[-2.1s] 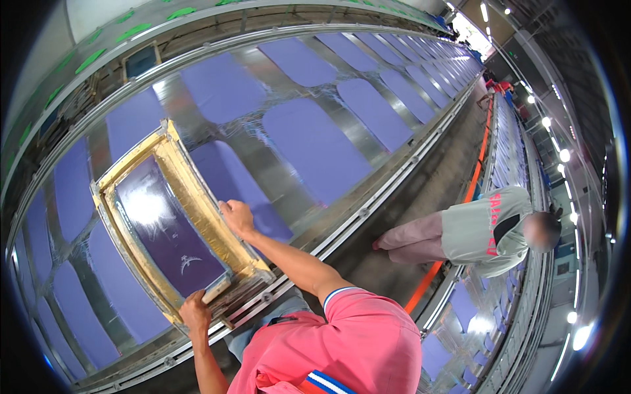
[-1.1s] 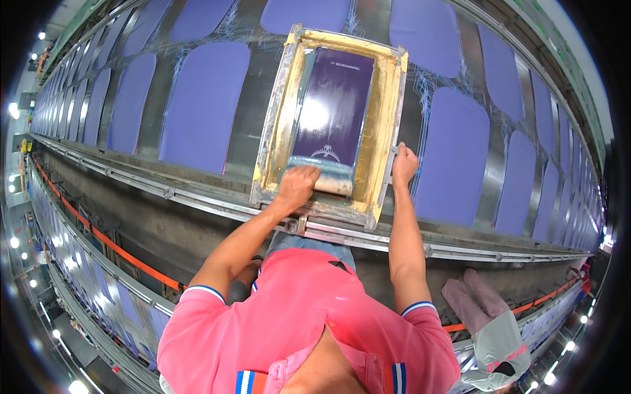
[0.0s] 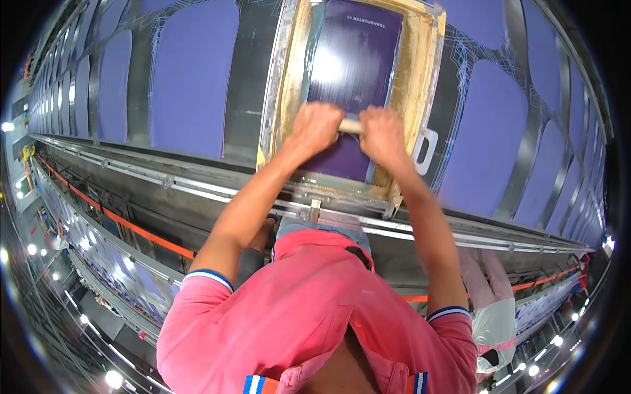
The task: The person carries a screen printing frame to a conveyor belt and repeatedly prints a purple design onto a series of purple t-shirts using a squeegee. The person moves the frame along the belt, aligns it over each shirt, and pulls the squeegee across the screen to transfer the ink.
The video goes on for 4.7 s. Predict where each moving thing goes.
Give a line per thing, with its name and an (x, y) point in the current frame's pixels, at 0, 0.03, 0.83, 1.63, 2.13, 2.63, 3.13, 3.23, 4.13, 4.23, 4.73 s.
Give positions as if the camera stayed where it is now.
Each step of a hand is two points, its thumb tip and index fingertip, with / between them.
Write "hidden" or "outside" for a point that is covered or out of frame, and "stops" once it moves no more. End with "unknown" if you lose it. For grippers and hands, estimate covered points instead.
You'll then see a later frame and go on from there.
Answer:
yellow-edged screen printing frame: (350, 91) (350, 91) (350, 91) (350, 91) (348, 88) (216, 70) stops
wooden-handled squeegee: (349, 126) (346, 140) outside (333, 178) (329, 179) (203, 154) (196, 159) (196, 154) outside (213, 20) (193, 149)
left hand: (332, 116)/(338, 116) (328, 134)/(336, 133) outside (317, 177)/(326, 169) (308, 178)/(322, 168) (187, 156)/(199, 144) (183, 161)/(192, 151) (185, 157)/(192, 147) (209, 4)/(218, 0) (201, 24)/(208, 21) (185, 147)/(192, 143)
right hand: (369, 122)/(366, 119) (364, 140)/(362, 137) (396, 7)/outside (337, 187)/(344, 169) (437, 116)/(435, 113) (286, 84)/(291, 85) (274, 84)/(280, 86) (275, 83)/(281, 85) outside (220, 19)/(221, 18) (201, 148)/(200, 146)

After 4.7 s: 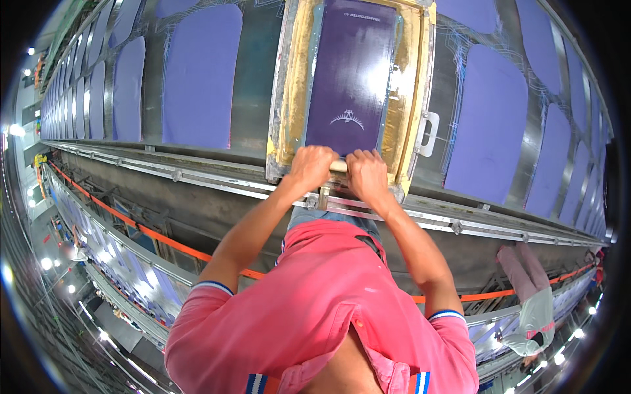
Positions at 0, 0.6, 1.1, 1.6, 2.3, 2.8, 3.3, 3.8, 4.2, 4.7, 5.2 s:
yellow-edged screen printing frame: (352, 81) (352, 81) (352, 81) (352, 81) (329, 68) stops
wooden-handled squeegee: (339, 165) outside (356, 80) (339, 167) (321, 159) (320, 161) (326, 80) outside (328, 80) (325, 101) outside
left hand: (325, 162)/(333, 159) outside (339, 79)/(348, 78) (322, 168)/(334, 159) (306, 163)/(318, 149) (302, 163)/(315, 153) (314, 84)/(324, 72) outside (313, 79)/(320, 78) (309, 101)/(316, 100) outside
right hand: (355, 166)/(354, 163) outside (373, 80)/(370, 80) (414, 112)/(431, 101) (416, 102)/(412, 110) (411, 103)/(408, 108) (412, 98)/(419, 96) outside (344, 81)/(343, 79) (341, 103)/(340, 105) outside

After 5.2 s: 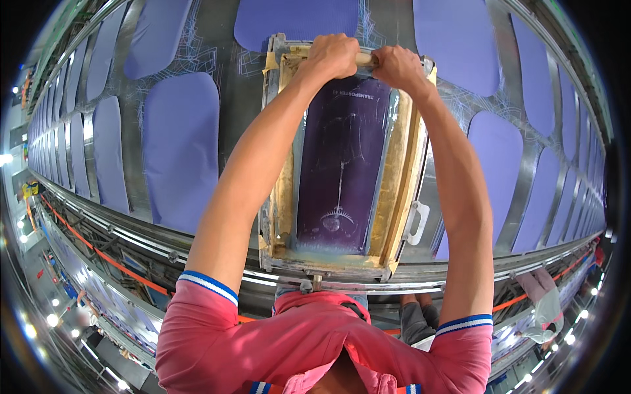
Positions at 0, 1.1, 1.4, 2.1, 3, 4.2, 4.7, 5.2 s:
yellow-edged screen printing frame: (344, 160) (338, 161) (262, 140) (206, 149) stops
wooden-handled squeegee: (364, 59) (332, 250) (264, 238) (201, 233) (211, 54) (211, 66) (197, 130) (202, 232)
left hand: (346, 61)/(350, 60) (316, 252)/(326, 240) (248, 241)/(257, 227) (187, 234)/(195, 226) (197, 57)/(203, 52) (195, 70)/(201, 66) (186, 132)/(192, 128) (192, 234)/(199, 224)
right hand: (381, 67)/(378, 63) (432, 181)/(427, 186) (361, 168)/(358, 168) (273, 160)/(280, 167) (217, 61)/(220, 54) (222, 68)/(224, 66) (208, 132)/(205, 128) (220, 198)/(230, 180)

